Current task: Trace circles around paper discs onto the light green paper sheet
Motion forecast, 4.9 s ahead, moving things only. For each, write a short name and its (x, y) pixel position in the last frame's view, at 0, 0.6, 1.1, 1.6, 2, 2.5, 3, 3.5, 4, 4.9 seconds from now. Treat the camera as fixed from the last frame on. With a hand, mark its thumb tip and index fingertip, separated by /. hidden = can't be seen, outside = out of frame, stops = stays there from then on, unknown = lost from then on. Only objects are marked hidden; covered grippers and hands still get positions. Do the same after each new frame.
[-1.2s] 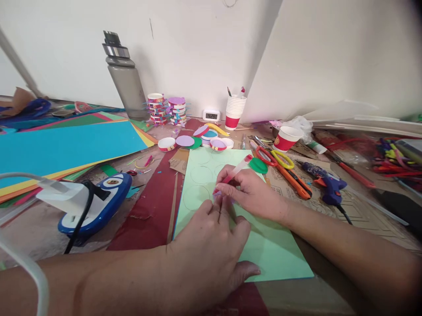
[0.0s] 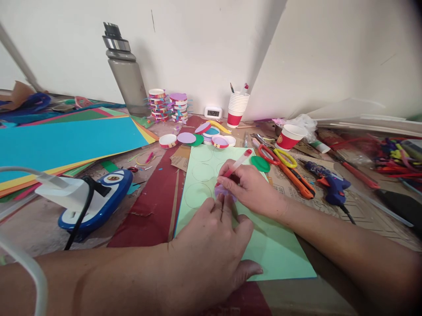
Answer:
white pen with red ends: (236, 165) (238, 163) (240, 162) (242, 162) (244, 161) (245, 162) (242, 162) (243, 162) (243, 163) (247, 164)
left hand: (260, 270)/(236, 226) (259, 268)/(238, 222) (263, 266)/(234, 225) (260, 257)/(234, 220) (256, 252)/(234, 217) (249, 235)/(234, 213) (247, 236)/(232, 215) (246, 235)/(232, 215) (244, 233)/(231, 216) (244, 229)/(232, 212)
right hand: (220, 179)/(222, 186) (222, 175)/(224, 183) (224, 173)/(226, 180) (228, 172)/(229, 177) (232, 172)/(234, 177) (236, 172)/(235, 179) (229, 172)/(229, 178) (229, 173)/(230, 180) (231, 174)/(232, 179) (236, 174)/(238, 180)

